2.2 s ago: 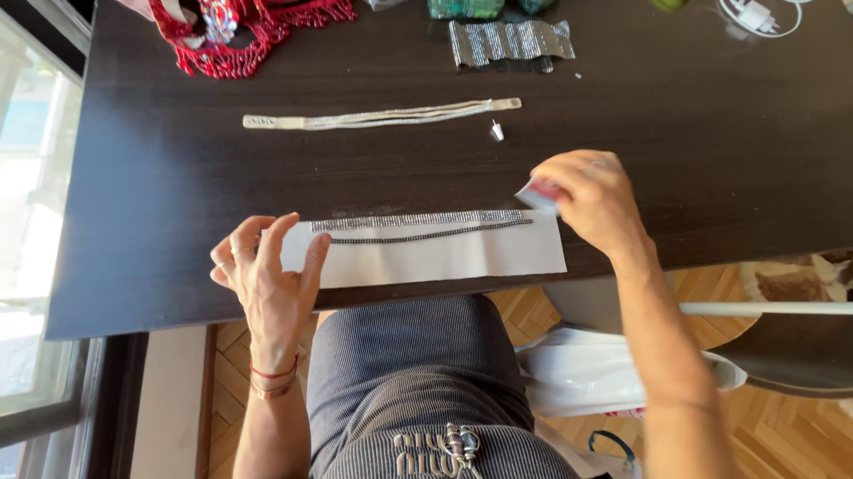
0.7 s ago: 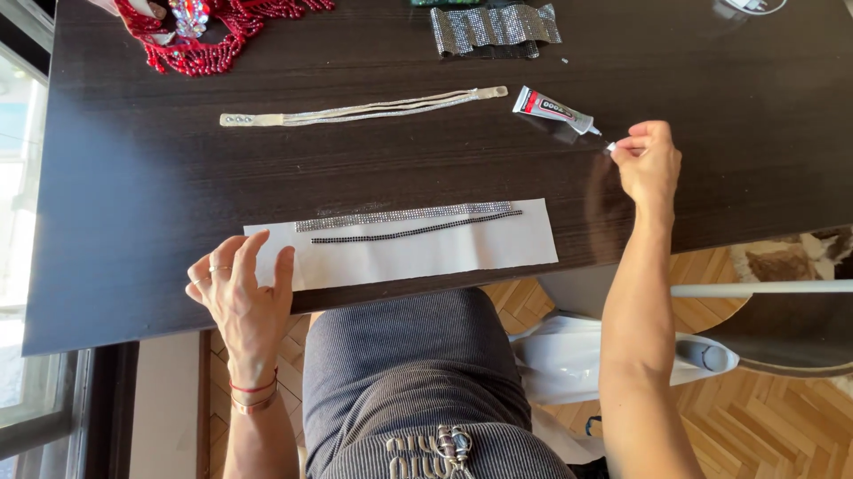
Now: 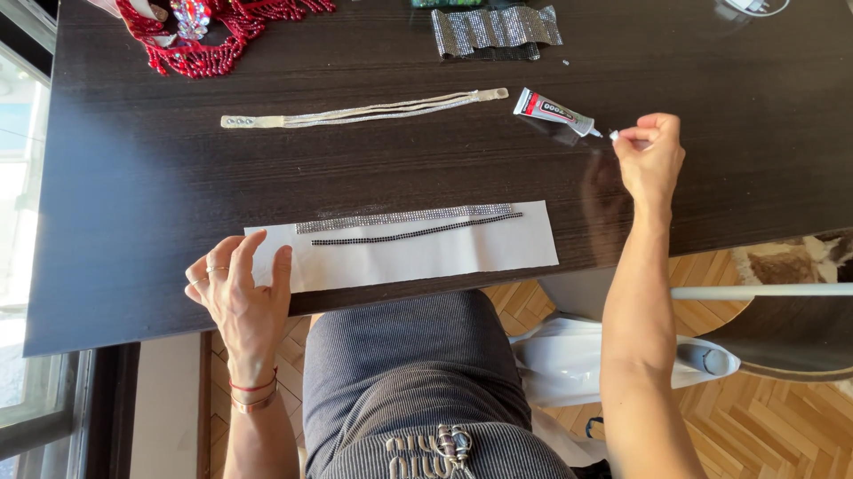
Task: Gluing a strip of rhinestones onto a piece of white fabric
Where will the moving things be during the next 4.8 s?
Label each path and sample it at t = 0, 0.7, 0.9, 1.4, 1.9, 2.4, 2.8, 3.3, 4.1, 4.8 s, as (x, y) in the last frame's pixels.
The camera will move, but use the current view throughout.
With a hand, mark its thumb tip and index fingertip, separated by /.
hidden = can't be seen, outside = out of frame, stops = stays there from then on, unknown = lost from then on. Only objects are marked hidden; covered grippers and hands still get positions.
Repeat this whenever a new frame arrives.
small white glue cap: (614, 136) (595, 147) stops
thin dark rhinestone strip: (417, 233) (417, 233) (417, 233) (418, 234) (417, 235) (414, 227) (409, 226) (404, 219) stops
left hand: (286, 246)/(264, 234) (297, 249)/(282, 234) (305, 255)/(295, 234) (312, 250)/(307, 245) (314, 249)/(309, 248) (309, 239)/(301, 236) (294, 233)/(284, 232) (286, 230)/(283, 236) (291, 232)/(287, 235) (291, 236)/(285, 243)
right hand: (617, 142)/(639, 124) (597, 156)/(613, 142) (533, 214)/(542, 198) (526, 223)/(542, 196) (522, 222)/(537, 193) (524, 212)/(542, 193) (525, 205)/(545, 184) (521, 207)/(528, 173) (515, 209)/(525, 173) (511, 212)/(523, 174)

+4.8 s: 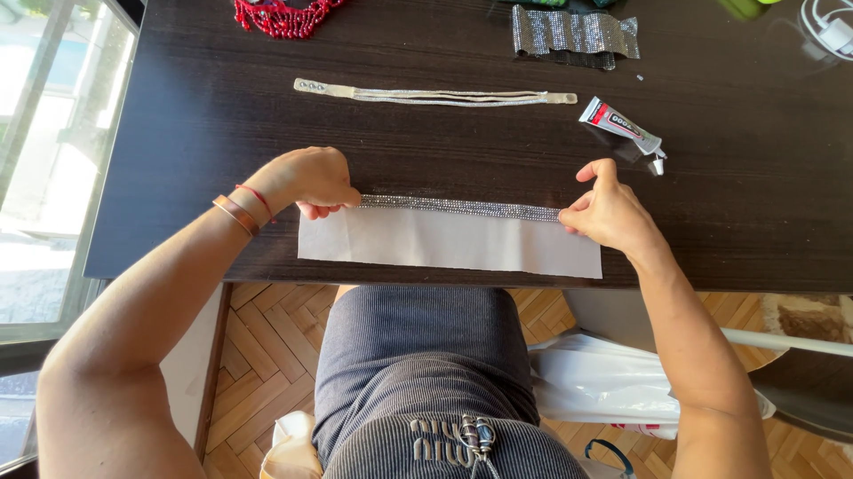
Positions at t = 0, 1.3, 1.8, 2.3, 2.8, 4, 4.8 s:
left hand: (347, 205)/(339, 211) (349, 204)/(336, 213) (345, 204)/(324, 207) (345, 203)/(329, 202) (343, 203)/(330, 192) stops
right hand: (564, 218)/(583, 183) (566, 220)/(586, 187) (571, 219)/(591, 192) (529, 238)/(506, 227) (520, 278)/(517, 229) (501, 269)/(491, 220) (426, 274)/(449, 182)

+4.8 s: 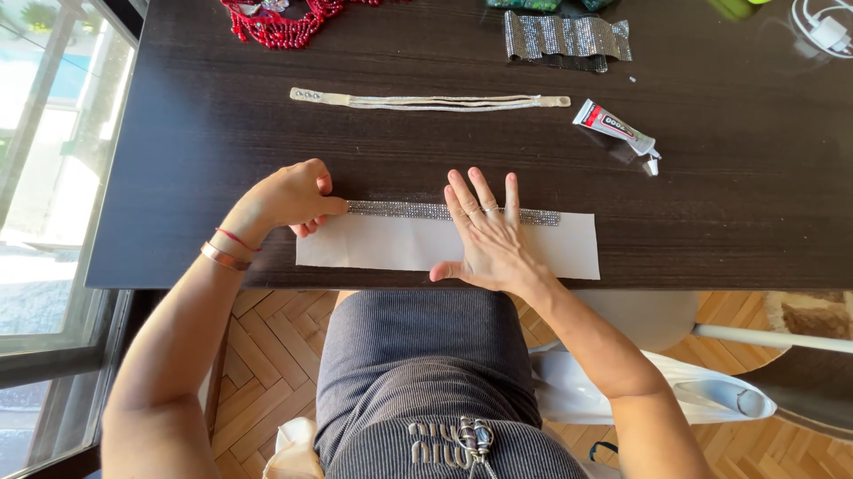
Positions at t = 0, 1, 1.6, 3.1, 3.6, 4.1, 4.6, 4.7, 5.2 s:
thin dark rhinestone strip: (443, 217) (462, 219) stops
left hand: (343, 211)/(327, 198) (445, 261)/(418, 210) (446, 266)/(427, 212) (442, 261)/(384, 201) (455, 274)/(398, 198) (489, 283)/(450, 207) (490, 283)/(457, 209) (491, 283)/(453, 210) (526, 292)/(485, 212)
right hand: (425, 279)/(446, 187) (459, 260)/(469, 210) (453, 272)/(464, 222) (451, 277)/(476, 209) (477, 280)/(525, 204) (475, 304)/(516, 213) (482, 304)/(523, 208) (482, 302)/(521, 210) (621, 251)/(604, 188)

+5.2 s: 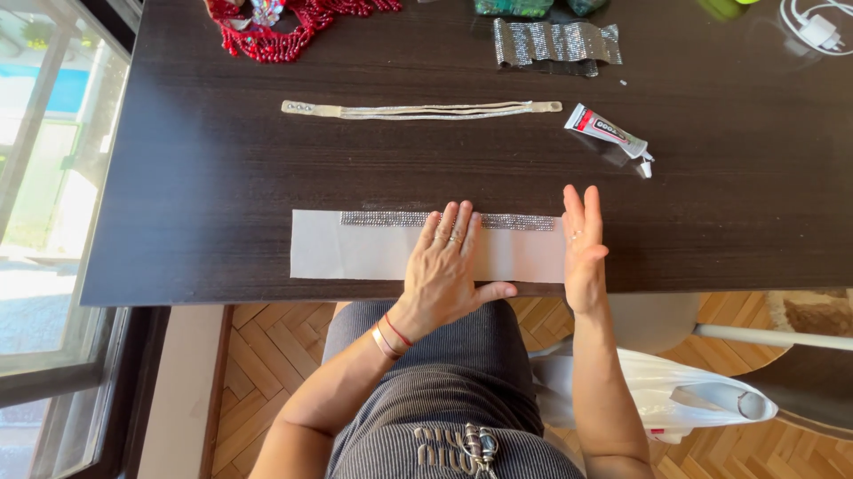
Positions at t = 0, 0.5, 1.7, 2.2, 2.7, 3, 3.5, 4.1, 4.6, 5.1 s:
left hand: (518, 296)/(475, 216) (555, 315)/(515, 224) (469, 284)/(408, 207) (469, 282)/(407, 207) (472, 282)/(397, 199) (478, 279)/(449, 209) (473, 272)/(447, 206) (427, 260)/(421, 211) stops
right hand: (611, 252)/(594, 189) (629, 249)/(606, 187) (511, 268)/(535, 220) (515, 270)/(531, 229) (549, 260)/(552, 221) (467, 294)/(480, 211) (453, 308)/(468, 209) (474, 291)/(502, 211) (476, 288)/(508, 205) (476, 287)/(513, 206)

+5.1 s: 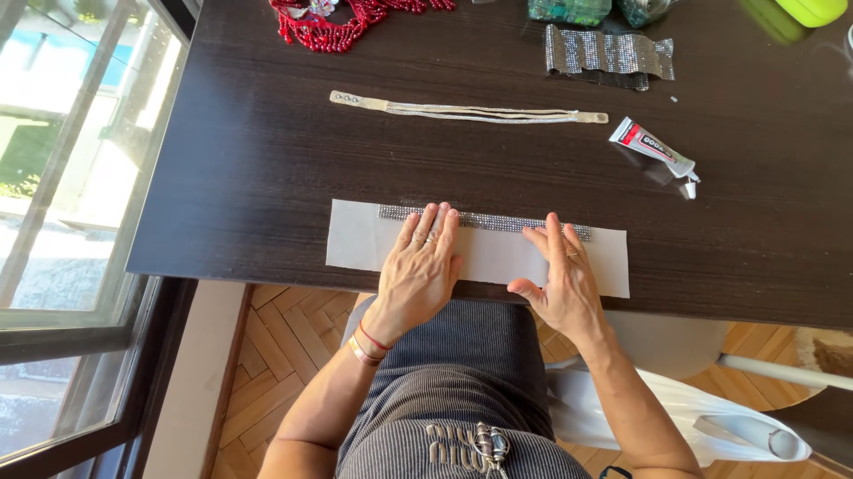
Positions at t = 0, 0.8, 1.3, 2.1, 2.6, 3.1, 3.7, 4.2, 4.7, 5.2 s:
left hand: (458, 261)/(452, 212) (479, 263)/(476, 212) (451, 257)/(423, 199) (418, 256)/(372, 195) (418, 253)/(368, 196) (488, 271)/(479, 210) (483, 270)/(461, 202) (466, 269)/(440, 201) (446, 262)/(411, 191) (439, 258)/(407, 190)
right hand: (506, 292)/(551, 215) (458, 310)/(483, 215) (515, 293)/(553, 214) (557, 279)/(621, 221) (550, 289)/(611, 223) (467, 324)/(489, 215) (480, 312)/(519, 208) (513, 315)/(559, 212) (534, 306)/(586, 215) (599, 274)/(645, 207)

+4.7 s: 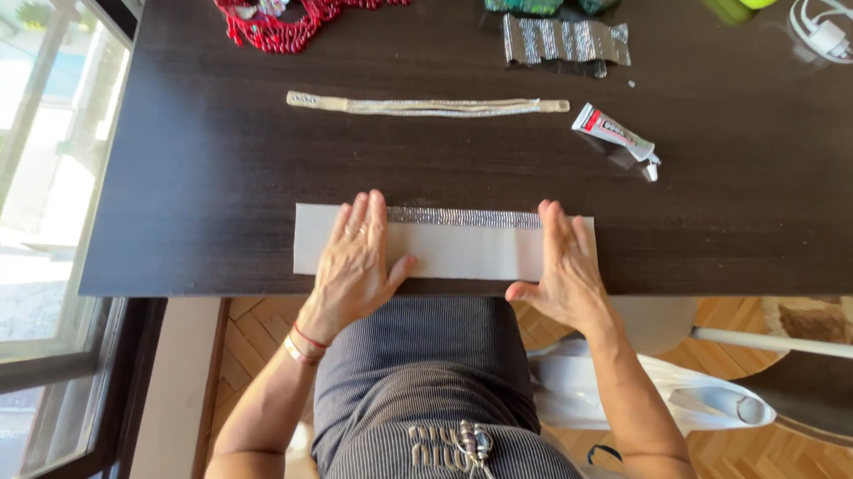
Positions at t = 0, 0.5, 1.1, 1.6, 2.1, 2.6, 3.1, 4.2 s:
left hand: (416, 261)/(375, 191) (408, 257)/(369, 191) (523, 330)/(512, 301) (523, 332)/(512, 304) (520, 334)/(512, 305) (520, 332)/(514, 305) (521, 335)/(515, 306) (451, 318)/(425, 305)
right hand: (506, 298)/(551, 204) (566, 262)/(607, 192) (557, 215)/(537, 203) (552, 209)/(539, 197) (536, 217)/(523, 200) (625, 203)/(580, 196) (623, 213)/(579, 202) (475, 210)/(428, 213)

